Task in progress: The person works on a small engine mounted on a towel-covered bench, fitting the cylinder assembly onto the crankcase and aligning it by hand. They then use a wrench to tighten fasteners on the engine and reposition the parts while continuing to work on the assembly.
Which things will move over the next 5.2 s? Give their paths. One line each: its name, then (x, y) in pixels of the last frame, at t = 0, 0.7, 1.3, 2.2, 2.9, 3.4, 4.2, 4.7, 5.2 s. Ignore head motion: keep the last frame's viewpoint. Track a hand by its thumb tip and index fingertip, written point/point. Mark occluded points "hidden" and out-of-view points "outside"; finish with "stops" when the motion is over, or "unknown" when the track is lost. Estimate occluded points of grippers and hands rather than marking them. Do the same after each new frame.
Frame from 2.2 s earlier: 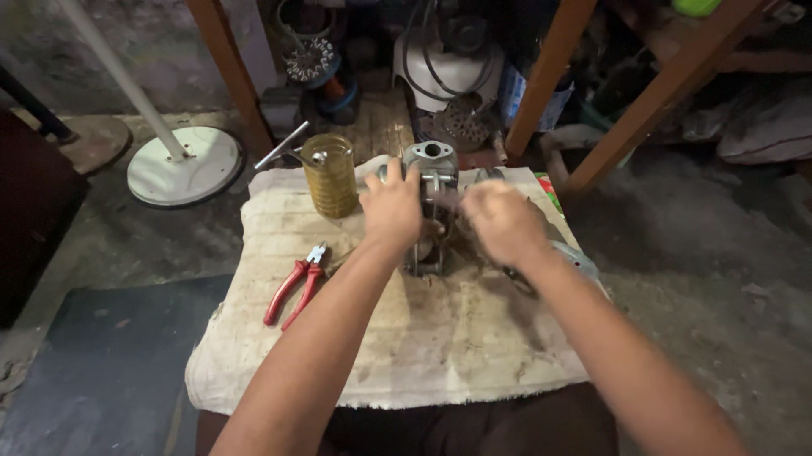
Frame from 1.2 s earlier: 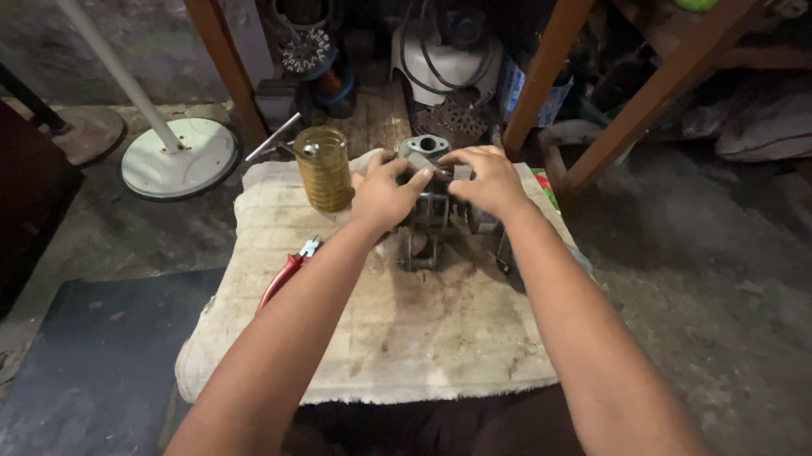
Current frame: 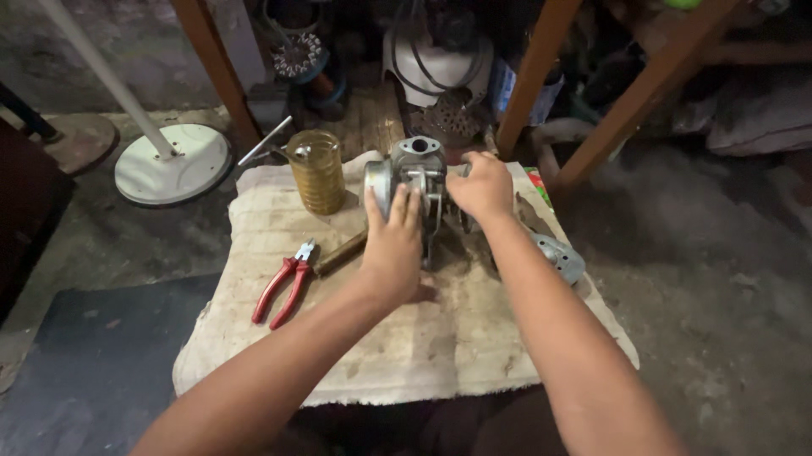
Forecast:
reddish-brown sandpaper piece: (416, 190) (430, 198) (419, 199) (413, 183) (420, 193) (430, 221) hidden hidden hidden
left hand: (422, 275)/(417, 197) (440, 248)/(408, 163) (437, 251)/(404, 163) (425, 237)/(394, 155) (415, 230)/(407, 161) (420, 232)/(410, 186) (442, 240)/(409, 155) (413, 219)/(411, 165) (410, 208)/(413, 169)
right hand: (453, 173)/(460, 158) (475, 171)/(469, 161) (479, 162)/(465, 182) (460, 154)/(458, 150) (447, 191)/(449, 171) (442, 186)/(445, 178) (452, 193)/(447, 176) (454, 193)/(450, 183) (455, 190)/(453, 182)

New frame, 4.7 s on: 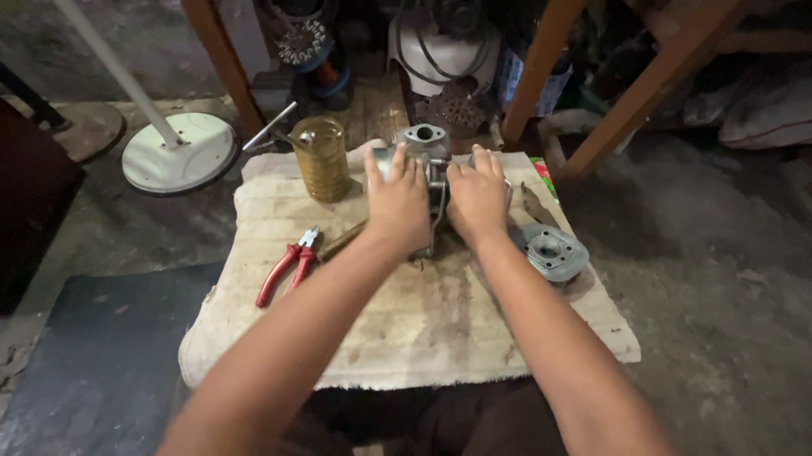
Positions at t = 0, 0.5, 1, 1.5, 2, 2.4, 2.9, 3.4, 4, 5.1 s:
reddish-brown sandpaper piece: hidden hidden hidden (437, 162) (455, 144) (456, 169) (452, 152) hidden hidden (496, 140)
left hand: (417, 210)/(415, 155) (414, 198)/(417, 159) (432, 170)/(433, 141) (430, 208)/(422, 153) (420, 219)/(408, 146) (419, 224)/(404, 148) (422, 213)/(417, 158) (411, 204)/(415, 156) (418, 211)/(416, 155) (428, 216)/(416, 154)
right hand: (458, 184)/(454, 174) (459, 181)/(457, 173) (457, 179)/(453, 166) (425, 187)/(433, 163) (451, 154)/(457, 156) (434, 169)/(442, 155) (436, 158)/(449, 167) (427, 170)/(433, 169) (449, 173)/(453, 174) (522, 115)/(523, 109)

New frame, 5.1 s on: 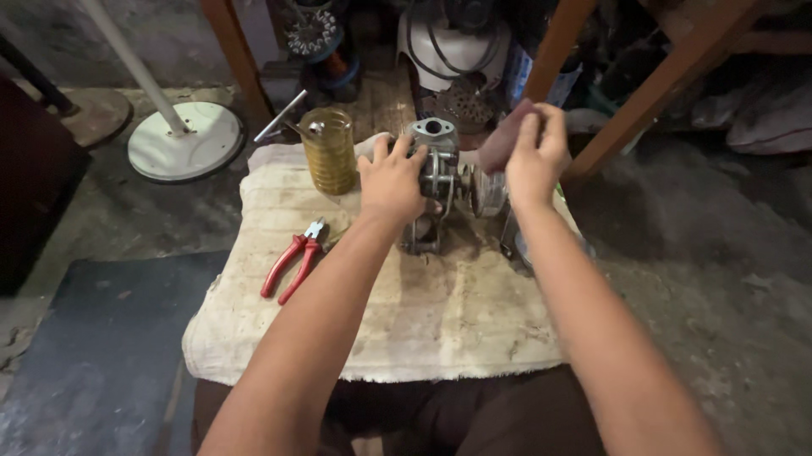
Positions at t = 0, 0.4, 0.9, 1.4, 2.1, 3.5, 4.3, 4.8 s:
reddish-brown sandpaper piece: (504, 137) (457, 144) (454, 161) (464, 191) (454, 143) (461, 174) (470, 170) (465, 164)
right hand: (531, 112)/(532, 106) (452, 155)/(455, 135) (455, 171)/(447, 146) (452, 161)/(455, 148) (451, 147)/(457, 142) (457, 171)/(449, 165) (455, 169)/(458, 161) (448, 159)/(452, 154)

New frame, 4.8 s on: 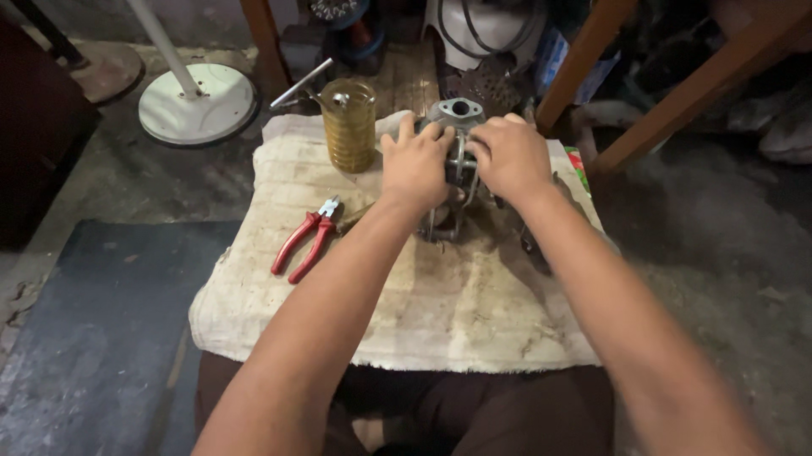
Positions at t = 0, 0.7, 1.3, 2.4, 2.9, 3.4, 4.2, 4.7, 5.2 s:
reddish-brown sandpaper piece: (487, 149) (482, 140) (495, 181) (487, 159) (506, 139) (501, 149) (494, 164) (487, 151) (480, 159)
left hand: (455, 196)/(452, 130) (451, 195)/(449, 131) (455, 197)/(454, 131) (448, 195)/(449, 131) (452, 200)/(449, 130) (454, 197)/(450, 130) (451, 197)/(450, 132) (452, 199)/(447, 130) (427, 172)/(444, 124)
right hand: (470, 143)/(473, 139) (471, 141)/(477, 138) (471, 154)/(478, 145) (468, 155)/(474, 148) (488, 135)/(491, 129) (478, 146)/(486, 144) (481, 147)/(485, 140) (484, 113)/(488, 113) (489, 125)/(489, 117)

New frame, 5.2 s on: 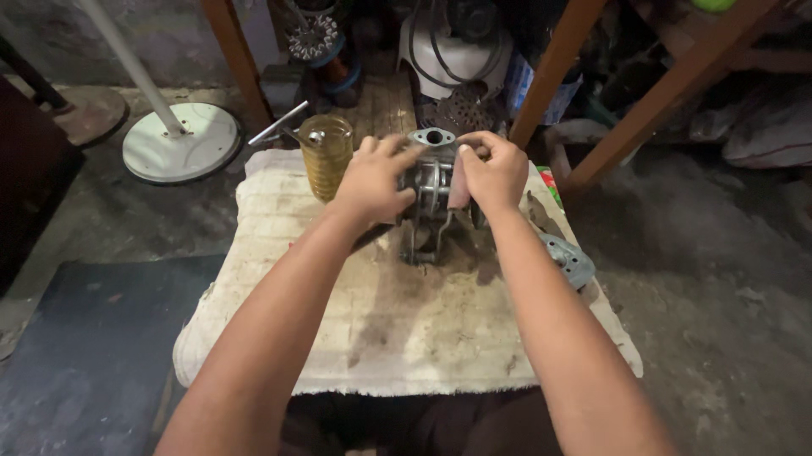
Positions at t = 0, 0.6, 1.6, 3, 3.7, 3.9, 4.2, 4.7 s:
reddish-brown sandpaper piece: (459, 181) (473, 166) (448, 282) stops
silver offset ring wrench: (506, 235) (506, 235) (506, 235) (541, 126) (510, 118) (508, 112) stops
left hand: (409, 196)/(422, 151) (410, 195)/(416, 169) (400, 190)/(412, 173) (416, 204)/(417, 166) (452, 230)/(425, 155) stops
right hand: (465, 149)/(465, 141) (490, 139)/(488, 134) (534, 217)/(530, 202) (556, 112)/(536, 105) (528, 73)/(511, 112) (532, 67)/(512, 102) (518, 71)/(497, 93) (519, 68)/(499, 97)

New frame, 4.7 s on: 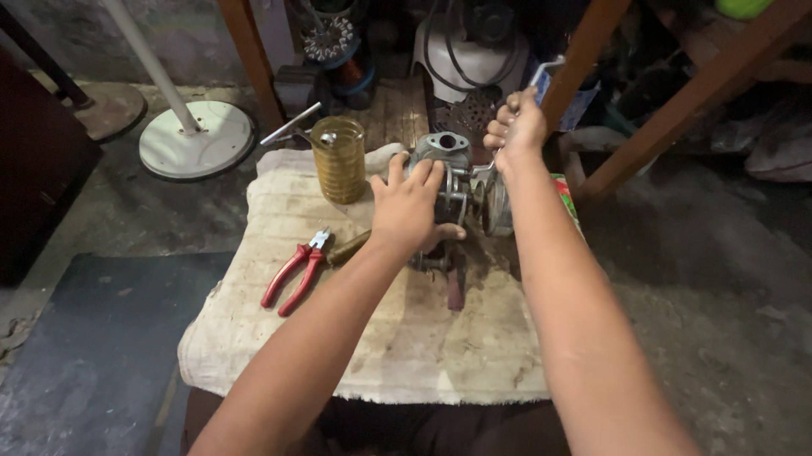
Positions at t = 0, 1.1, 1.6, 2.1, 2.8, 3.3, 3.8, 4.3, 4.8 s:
silver offset ring wrench: (518, 117) (493, 104) (489, 134) (520, 171) (516, 122) (517, 120) (493, 117) stops
right hand: (535, 73)/(514, 102) (499, 66)/(483, 101) (485, 105)/(482, 146) (524, 177)/(501, 137) (519, 97)/(507, 98) (541, 90)/(520, 84) (507, 79)/(486, 91) (499, 79)/(482, 84) (505, 82)/(489, 90)

